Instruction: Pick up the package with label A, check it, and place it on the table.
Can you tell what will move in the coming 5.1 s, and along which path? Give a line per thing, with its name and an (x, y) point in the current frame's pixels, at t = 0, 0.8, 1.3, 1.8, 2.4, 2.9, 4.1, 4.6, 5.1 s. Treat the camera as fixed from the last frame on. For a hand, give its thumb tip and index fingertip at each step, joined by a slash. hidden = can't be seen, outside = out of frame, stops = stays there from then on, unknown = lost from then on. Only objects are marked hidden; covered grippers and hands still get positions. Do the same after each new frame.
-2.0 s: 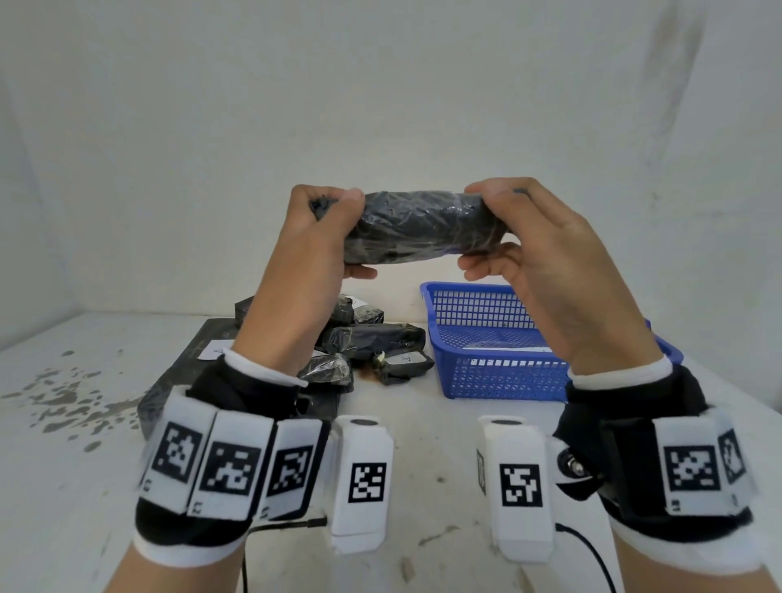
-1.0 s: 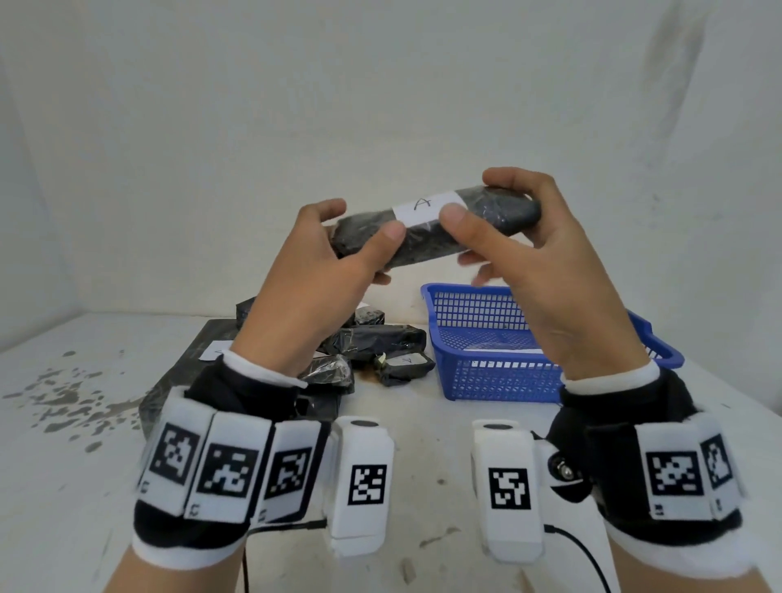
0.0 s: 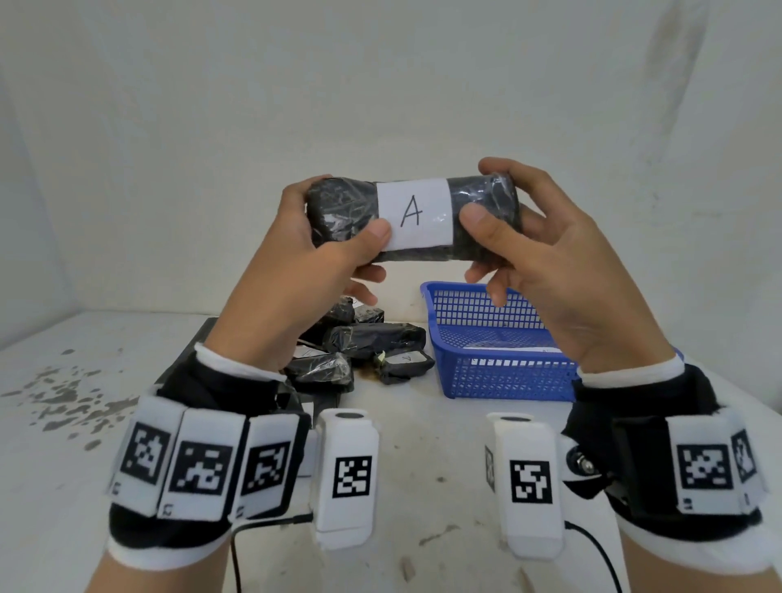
long black wrapped package labeled A: (413, 218) (426, 232) (423, 231) (430, 232) (416, 235) (425, 236) (423, 236) (416, 237) (415, 226)
left hand: (383, 216)/(350, 184) (368, 177)/(367, 195) (404, 192)/(367, 199) (403, 207)/(369, 201) (368, 188)/(362, 199) (394, 213)/(368, 190) (401, 214)/(418, 208) (407, 229)/(384, 210) (401, 225)/(389, 186)
right hand: (466, 207)/(476, 164) (473, 186)/(478, 182) (424, 231)/(473, 176) (460, 190)/(480, 181) (461, 191)/(463, 205) (457, 197)/(447, 219) (433, 217)/(424, 209) (419, 263)/(425, 177) (418, 245)/(424, 195)

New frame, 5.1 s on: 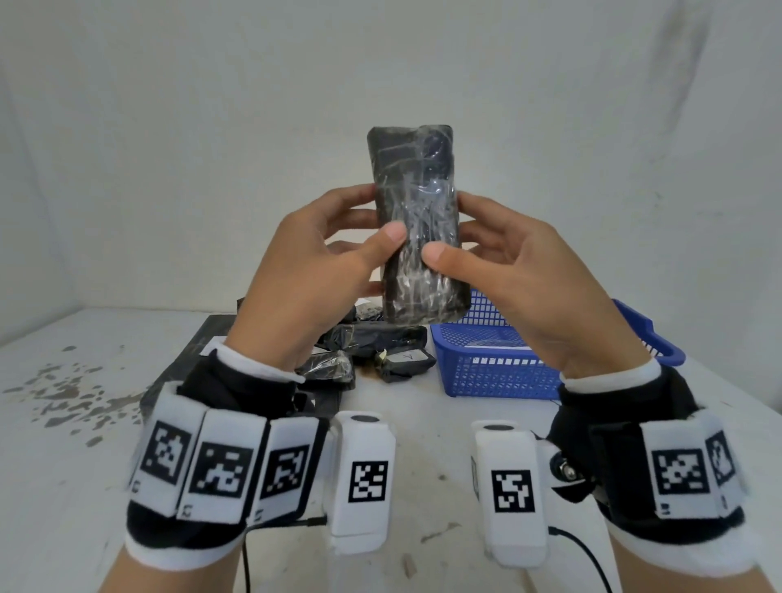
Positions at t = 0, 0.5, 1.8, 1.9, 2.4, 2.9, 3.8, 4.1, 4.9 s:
long black wrapped package labeled A: (419, 224) (421, 235) (420, 251) (419, 248) (429, 244) (415, 211) (424, 240) (423, 254) (415, 277)
left hand: (405, 223)/(393, 183) (408, 218)/(404, 195) (411, 199)/(411, 218) (410, 201)/(409, 222) (378, 160)/(419, 224) (413, 223)/(402, 200) (404, 220)/(401, 206) (412, 223)/(407, 193) (411, 227)/(405, 203)
right hand: (422, 243)/(427, 192) (431, 222)/(425, 205) (431, 223)/(424, 202) (431, 218)/(421, 202) (447, 203)/(427, 213) (421, 249)/(457, 164) (438, 220)/(440, 187) (435, 223)/(440, 180) (430, 232)/(430, 192)

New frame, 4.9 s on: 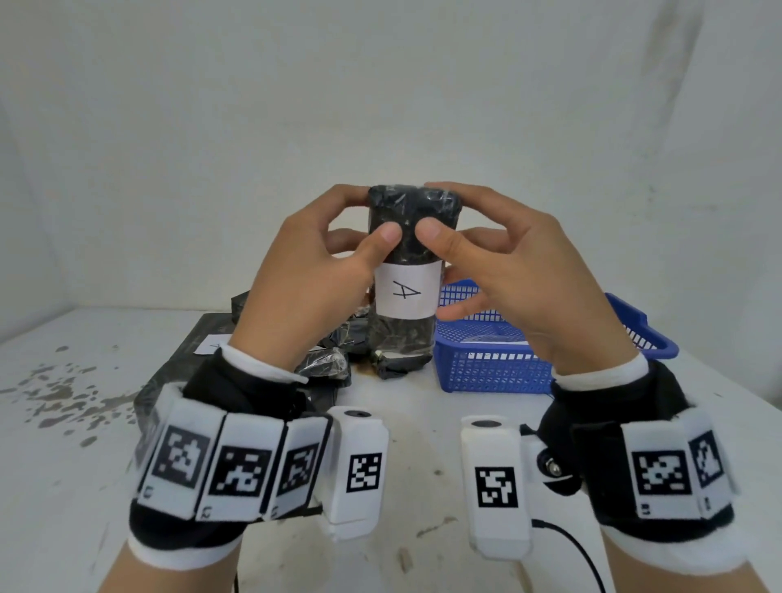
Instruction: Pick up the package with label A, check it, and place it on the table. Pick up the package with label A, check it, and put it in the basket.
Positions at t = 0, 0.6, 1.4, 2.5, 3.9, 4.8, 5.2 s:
long black wrapped package labeled A: (408, 273) (408, 257) (402, 218) (454, 260) (601, 405) (594, 401) (594, 401)
small black wrapped package with A labels on both sides: (401, 363) (401, 363) (401, 363) (401, 363) (411, 357) (396, 287) (427, 239)
left hand: (403, 222)/(397, 198) (397, 186)/(410, 207) (377, 193)/(335, 156) (428, 242)/(395, 230) (402, 364)/(385, 338) (391, 300)/(374, 288) (406, 264)/(421, 196)
right hand: (422, 226)/(421, 186) (436, 199)/(414, 208) (453, 227)/(455, 184) (490, 252)/(507, 221) (625, 388)/(644, 408) (615, 276)/(616, 271) (447, 227)/(441, 188)

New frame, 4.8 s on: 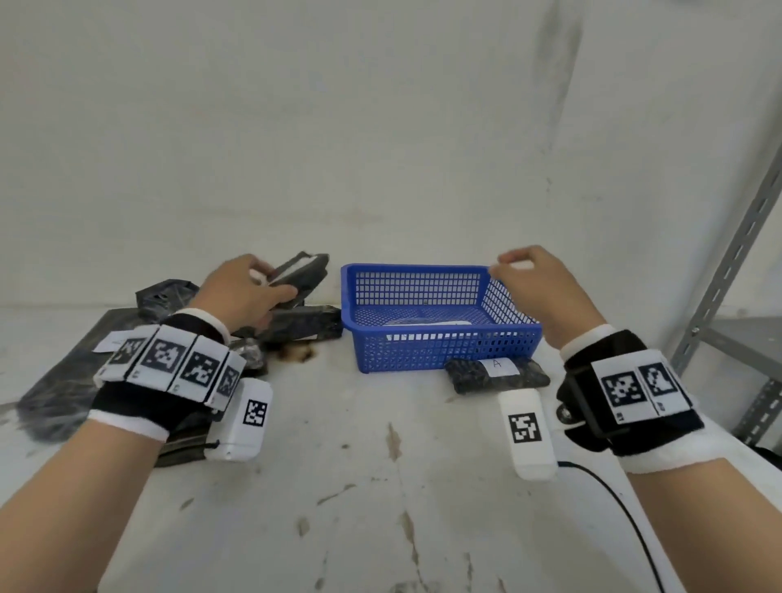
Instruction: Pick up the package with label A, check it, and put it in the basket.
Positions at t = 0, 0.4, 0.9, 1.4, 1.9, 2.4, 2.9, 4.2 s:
small black wrapped package with A labels on both sides: (297, 276) (299, 233) (282, 225) (292, 222) (298, 226) (290, 225) (294, 218) (294, 232)
left hand: (295, 289)/(279, 278) (279, 255)/(289, 191) (268, 228)/(269, 169) (297, 250)/(281, 175) (271, 214)/(270, 175) (262, 204)/(266, 194) (265, 195)/(285, 195) (272, 214)/(275, 187)
right hand: (491, 260)/(495, 256) (320, 220)/(318, 182) (285, 243)/(288, 190) (292, 240)/(295, 186) (304, 221)/(293, 191) (301, 217)/(295, 167) (311, 201)/(303, 189) (299, 220)/(296, 186)

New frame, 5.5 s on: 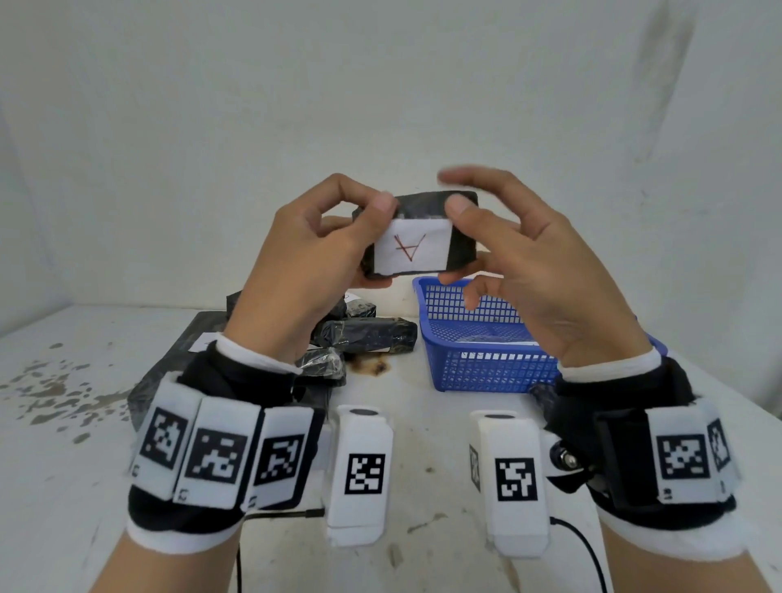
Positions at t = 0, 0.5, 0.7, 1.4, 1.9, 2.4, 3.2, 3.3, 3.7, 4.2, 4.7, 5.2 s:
left hand: (399, 198)/(395, 215) (401, 208)/(411, 216) (419, 206)/(415, 221) (395, 225)/(396, 193) (401, 213)/(400, 198) (400, 201)/(406, 207) (403, 217)/(396, 206) (417, 222)/(401, 198) (408, 212)/(407, 203) (399, 235)/(395, 196) (408, 210)/(423, 197) (396, 182)/(413, 226)
right hand: (448, 208)/(437, 176) (439, 213)/(430, 210) (432, 219)/(429, 213) (427, 231)/(428, 185) (438, 214)/(423, 202) (442, 209)/(428, 189) (428, 222)/(420, 191) (429, 221)/(428, 182) (430, 229)/(424, 209) (434, 217)/(424, 209) (432, 214)/(428, 202) (422, 246)/(423, 226)

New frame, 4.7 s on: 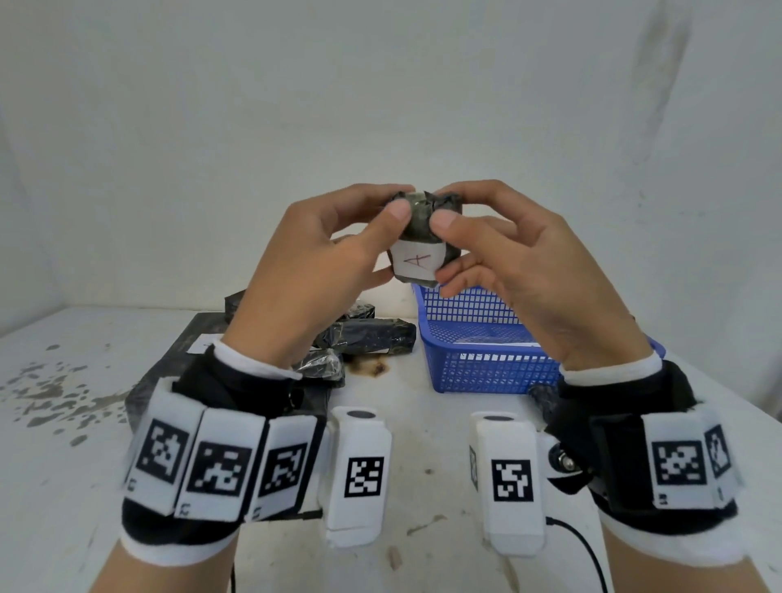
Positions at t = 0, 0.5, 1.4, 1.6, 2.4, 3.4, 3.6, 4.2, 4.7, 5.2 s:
small black wrapped package with A labels on both sides: (422, 240) (415, 246) (414, 250) (410, 253) (413, 239) (410, 242) (411, 247) (413, 245) (419, 220) (418, 224)
left hand: (407, 212)/(422, 199) (396, 184)/(412, 227) (406, 228)/(400, 212) (403, 222)/(392, 209) (399, 212)/(411, 205) (402, 218)/(400, 194) (400, 211)/(402, 202) (402, 207)/(409, 203) (412, 213)/(416, 186) (408, 225)/(399, 182)
right hand: (432, 216)/(427, 204) (421, 247)/(423, 228) (417, 238)/(429, 189) (417, 226)/(413, 193) (426, 224)/(413, 209) (412, 238)/(423, 179) (414, 230)/(419, 187) (429, 224)/(428, 200) (455, 202)/(453, 188) (436, 225)/(440, 176)

